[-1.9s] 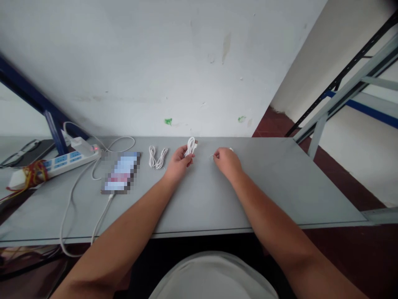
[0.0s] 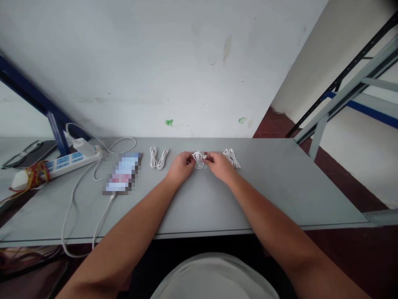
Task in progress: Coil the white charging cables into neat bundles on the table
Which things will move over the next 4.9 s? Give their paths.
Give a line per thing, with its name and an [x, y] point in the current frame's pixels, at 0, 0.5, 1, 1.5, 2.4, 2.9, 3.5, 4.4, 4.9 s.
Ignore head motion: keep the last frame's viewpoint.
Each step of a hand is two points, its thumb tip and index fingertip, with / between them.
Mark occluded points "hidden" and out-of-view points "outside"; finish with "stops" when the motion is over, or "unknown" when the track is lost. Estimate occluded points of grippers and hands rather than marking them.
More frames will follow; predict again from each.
white charging cable: [199, 159] [202, 156] [203, 156] [203, 156] [203, 155] stops
left hand: [195, 161]/[197, 161] [191, 154]/[192, 155] [190, 155]/[191, 154] [190, 156]/[190, 154] [197, 159]/[197, 157] [198, 163]/[199, 162] [197, 166]/[197, 166] stops

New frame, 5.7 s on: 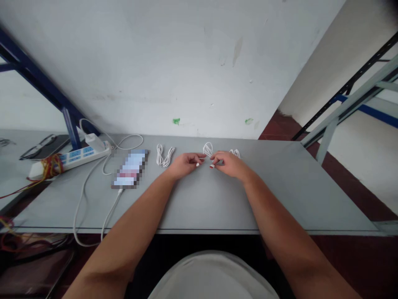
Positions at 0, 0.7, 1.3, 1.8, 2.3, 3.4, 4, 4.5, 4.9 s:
white charging cable: [208, 151] [208, 151] [207, 152] [207, 159] [206, 158] [199, 150] [195, 150] [199, 152] [204, 153]
left hand: [202, 166]/[201, 166] [201, 166]/[200, 166] [203, 161]/[204, 158] [197, 155]/[196, 162] [203, 162]/[208, 161] [202, 152]/[204, 150] [196, 149]/[200, 153] [202, 152]/[204, 155] [207, 158]/[209, 157]
right hand: [215, 166]/[214, 168] [216, 167]/[213, 169] [215, 163]/[214, 164] [215, 159]/[214, 159] [208, 163]/[205, 161] [204, 161]/[199, 156] [206, 159]/[207, 154] [206, 155]/[202, 155] [206, 160]/[199, 152]

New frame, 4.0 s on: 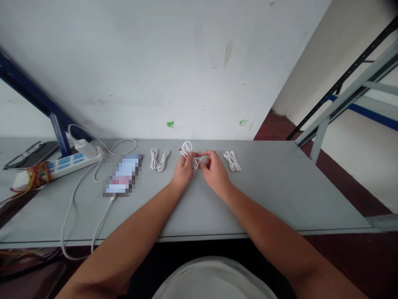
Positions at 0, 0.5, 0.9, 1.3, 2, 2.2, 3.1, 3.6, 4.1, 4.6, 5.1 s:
white charging cable: [190, 154] [194, 155] [199, 156] [202, 156] [204, 158] [203, 157] [206, 156] [209, 155] stops
left hand: [191, 152]/[195, 156] [196, 155]/[200, 158] [202, 161]/[204, 160] [204, 164]/[206, 159] [199, 159]/[203, 160] [198, 159]/[202, 160] [206, 169]/[208, 166] [207, 169]/[210, 164] [207, 172]/[207, 168] [206, 170]/[206, 166] [208, 169]/[208, 167]
right hand: [201, 162]/[202, 157] [201, 158]/[197, 158] [201, 163]/[194, 155] [197, 162]/[197, 158] [201, 158]/[201, 154] [201, 159]/[200, 155] [206, 156]/[204, 158] [204, 157]/[206, 160] [203, 158]/[212, 165] [209, 156]/[211, 159] [211, 151]/[208, 155]

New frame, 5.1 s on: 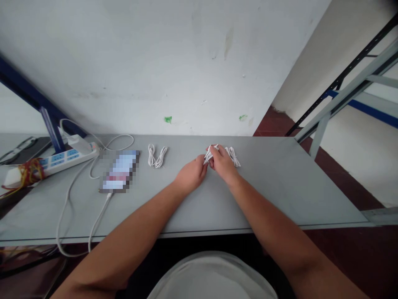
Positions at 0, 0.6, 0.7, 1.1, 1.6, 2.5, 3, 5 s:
white charging cable: [210, 154] [208, 157] [208, 157] [207, 157] [191, 148] [196, 149] [199, 151] [203, 152]
left hand: [207, 165]/[207, 163] [207, 157]/[210, 166] [207, 159]/[209, 167] [210, 166]/[208, 169] [196, 153]/[190, 160] [198, 156]/[195, 164] [199, 158]/[198, 164] [206, 164]/[206, 167]
right hand: [210, 147]/[207, 151] [208, 147]/[207, 153] [207, 148]/[206, 154] [207, 149]/[205, 155] [211, 154]/[209, 153] [205, 153]/[205, 155] [202, 154]/[202, 157] [202, 155]/[208, 152]

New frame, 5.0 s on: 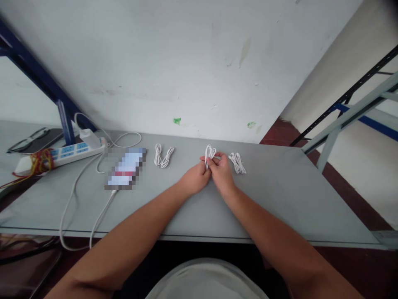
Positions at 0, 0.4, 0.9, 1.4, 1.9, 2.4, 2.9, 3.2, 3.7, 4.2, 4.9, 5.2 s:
white charging cable: [210, 155] [209, 156] [209, 155] [205, 151] [208, 153] [207, 153] [207, 154] [206, 152] [204, 154] [203, 154] [201, 159] [199, 162]
left hand: [212, 168]/[211, 170] [205, 154]/[211, 165] [207, 154]/[212, 162] [204, 152]/[203, 163] [206, 154]/[205, 165] [206, 156]/[206, 165] [207, 157]/[207, 165] [208, 158]/[206, 165] [206, 158]/[207, 159] [207, 160]/[209, 160] [204, 157]/[206, 161] [205, 156]/[206, 162]
right hand: [208, 158]/[215, 156] [210, 155]/[214, 153] [207, 157]/[208, 157] [210, 159]/[206, 158] [211, 159]/[208, 160] [210, 159]/[207, 159] [210, 158]/[207, 159] [209, 158]/[206, 159] [208, 159]/[206, 161] [209, 160]/[207, 162] [203, 164]/[202, 166] [202, 167]/[201, 168]

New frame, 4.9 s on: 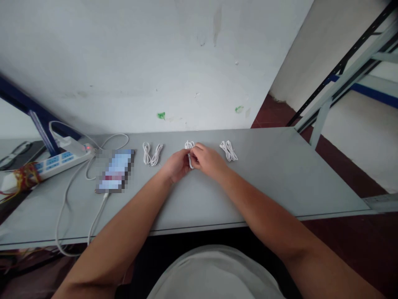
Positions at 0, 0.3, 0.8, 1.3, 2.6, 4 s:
left hand: [193, 151]/[195, 154] [194, 149]/[196, 155] [195, 152]/[194, 155] [188, 150]/[189, 159] [191, 151]/[192, 161] [194, 157]/[194, 153]

